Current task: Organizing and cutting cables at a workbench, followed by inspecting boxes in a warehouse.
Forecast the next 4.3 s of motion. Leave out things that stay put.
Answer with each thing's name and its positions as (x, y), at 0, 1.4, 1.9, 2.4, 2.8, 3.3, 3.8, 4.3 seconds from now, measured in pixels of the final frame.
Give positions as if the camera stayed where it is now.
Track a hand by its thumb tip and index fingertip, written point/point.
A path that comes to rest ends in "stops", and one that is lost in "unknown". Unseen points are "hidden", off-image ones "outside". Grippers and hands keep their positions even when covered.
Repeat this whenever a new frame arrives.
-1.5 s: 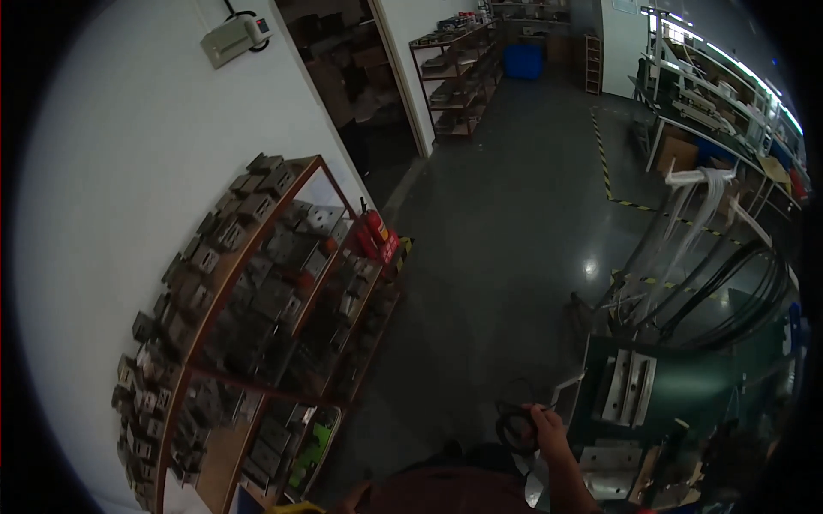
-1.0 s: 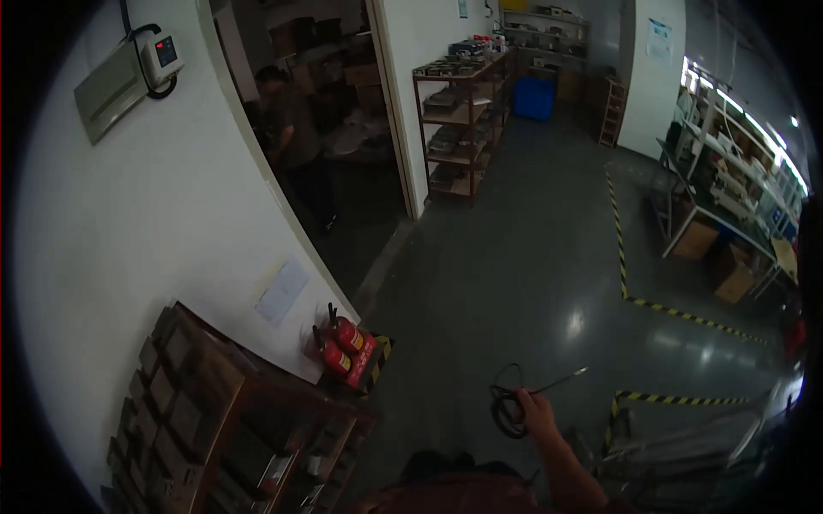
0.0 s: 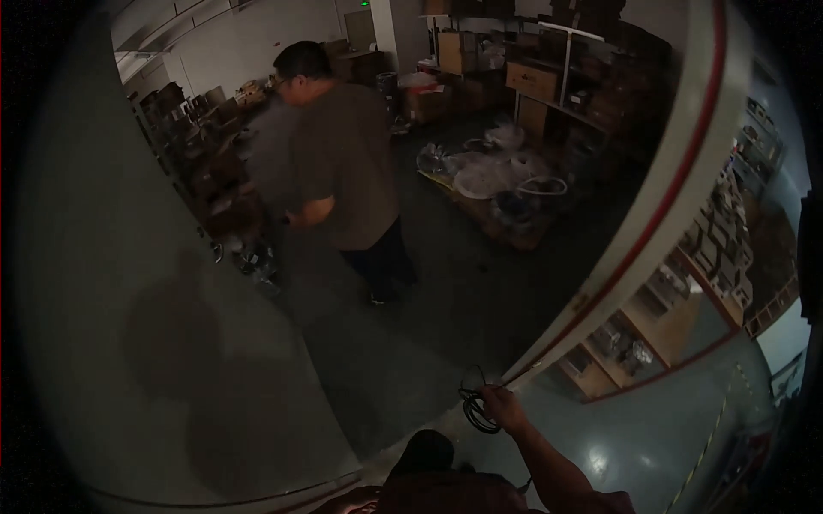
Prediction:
coiled black cable: (480, 411) hidden hidden hidden hidden hidden (284, 114) (293, 113)
left hand: (377, 470)/(378, 473) (333, 310)/(334, 318) (276, 256)/(276, 259) (228, 209)/(231, 211) (253, 192)/(255, 192) (254, 131)/(254, 133) (253, 146)/(253, 148) (258, 108)/(259, 110)
right hand: (489, 392)/(482, 393) (385, 180)/(389, 182) (334, 142)/(338, 144) (329, 138)/(326, 138) (330, 143)/(330, 143) (310, 104)/(314, 108) (284, 112)/(283, 114) (296, 110)/(296, 112)

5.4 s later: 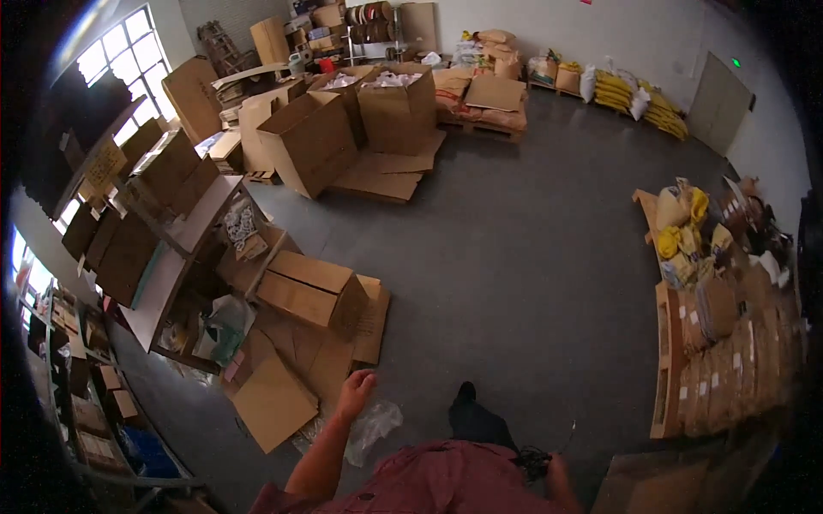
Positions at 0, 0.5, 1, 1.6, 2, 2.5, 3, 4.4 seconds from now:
coiled black cable: (532, 463) (511, 245) (399, 152) (278, 131) (236, 131) (188, 125) (164, 126) (170, 138)
large taped cardboard box: (167, 173) (167, 173) (167, 173) (167, 173) (166, 172) (171, 167) (170, 183) (169, 192)
left hand: (370, 381)/(373, 380) (373, 378)/(365, 372) (327, 188)/(328, 193) (224, 172)/(221, 176) (182, 123)/(176, 127) (169, 116)/(166, 121) (172, 142)/(169, 145) (163, 149)/(159, 159)
right hand: (555, 442)/(550, 446) (521, 226)/(518, 232) (404, 140)/(401, 142) (279, 124)/(278, 126) (235, 128)/(235, 129) (188, 128)/(186, 127) (175, 129)/(167, 126) (162, 136)/(164, 137)

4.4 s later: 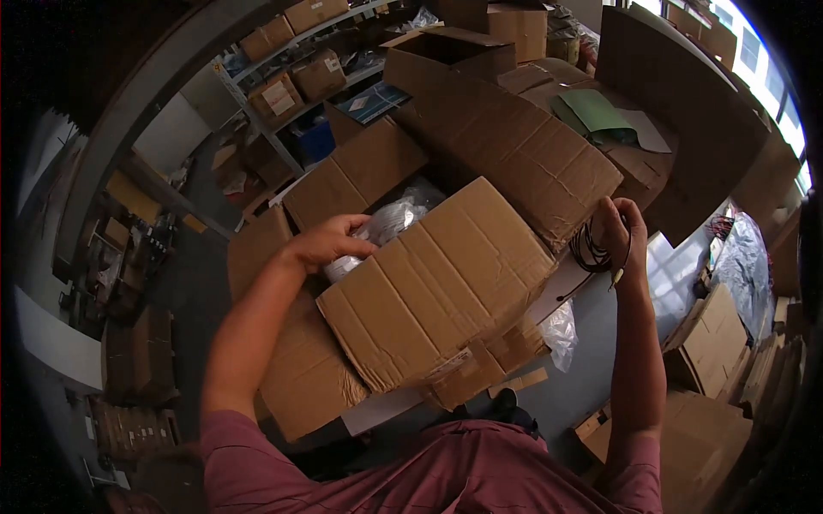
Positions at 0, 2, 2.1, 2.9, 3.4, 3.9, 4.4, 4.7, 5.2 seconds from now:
coiled black cable: (592, 244) (591, 240) (588, 239) (590, 236) (556, 224) (568, 265) (556, 207) (554, 208) (571, 234)
large taped cardboard box: (411, 251) (418, 256) (412, 257) (412, 257) (423, 299) (421, 306) (413, 291) (413, 288) (417, 275)
plastic-wrapped sleeve of white rings: hidden hidden hidden hidden (390, 328) (390, 328) (385, 328) (389, 312) (311, 285)
left hand: (375, 252)/(384, 232) (316, 405)/(318, 392) (308, 407)/(310, 395) (319, 287)/(318, 296) (454, 432)/(449, 426) (395, 299)/(371, 298) (398, 291)/(376, 307) (397, 294)/(382, 305) (277, 276)/(280, 246)
right hand: (607, 199)/(606, 210) (598, 179)/(598, 154) (597, 178)/(597, 153) (596, 180)/(587, 163) (533, 257)/(555, 228) (561, 228)/(561, 226) (551, 234)/(550, 228) (548, 237)/(551, 230) (564, 220)/(560, 218)

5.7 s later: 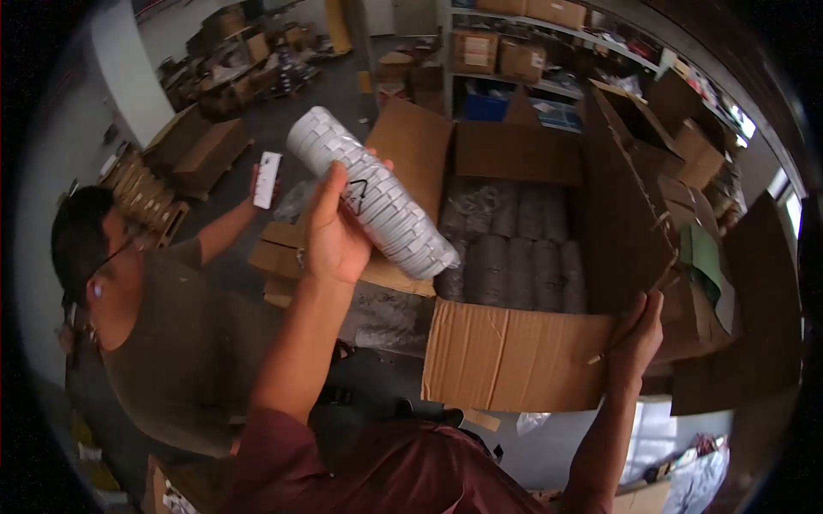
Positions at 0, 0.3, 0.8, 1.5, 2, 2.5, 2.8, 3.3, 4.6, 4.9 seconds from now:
coiled black cable: (622, 337) hidden hidden hidden hidden hidden hidden (638, 325) hidden hidden
large taped cardboard box: (508, 257) (511, 260) (519, 256) (539, 259) (524, 263) (526, 266) (508, 269) (489, 264) (534, 284) (526, 274)
plastic-wrapped sleeve of white rings: (373, 193) (468, 237) (457, 236) stops
left hand: (338, 164)/(362, 151) (476, 199)/(445, 172) (412, 399)/(415, 390) (144, 363)/(145, 347) unknown
right hand: (645, 295)/(643, 294) (646, 302)/(652, 297) (654, 306)/(670, 290) (658, 305)/(673, 290) (654, 306)/(666, 290) (653, 299)/(659, 287) (645, 280)/(658, 277) (654, 282)/(645, 276) (678, 308)/(674, 291) (666, 287)/(669, 280)

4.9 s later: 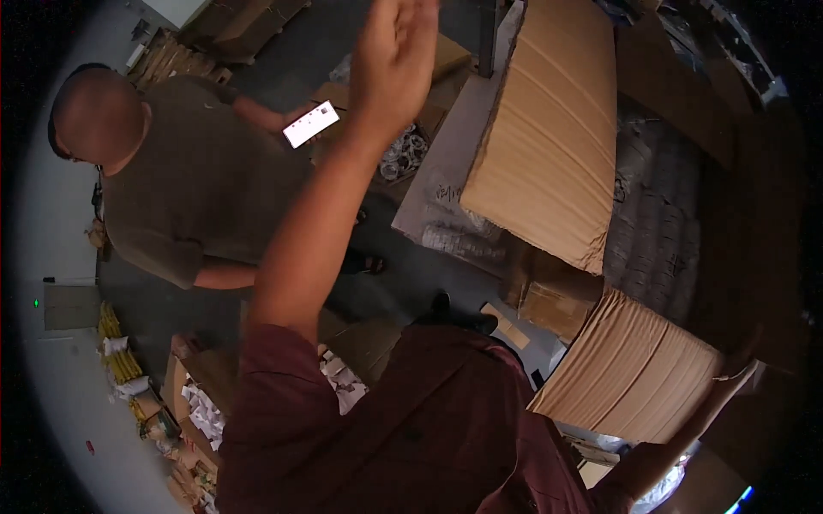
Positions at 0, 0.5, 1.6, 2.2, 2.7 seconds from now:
coiled black cable: hidden hidden (726, 363) (717, 348) (718, 349)
large taped cardboard box: (643, 231) (657, 239) (646, 241) (670, 243) (683, 240)
plastic-wrapped sleeve of white rings: (625, 180) (625, 180) (625, 180) (582, 188) (639, 231)
left hand: (465, 22)/outside (453, 225)/(453, 242) (710, 149)/(702, 104) (618, 181)/(593, 127) (672, 219)/(618, 186)
right hand: (754, 333)/(755, 323) (759, 342)/(764, 333) (747, 334)/(752, 318) (742, 321)/(743, 306) (743, 318)/(741, 310)

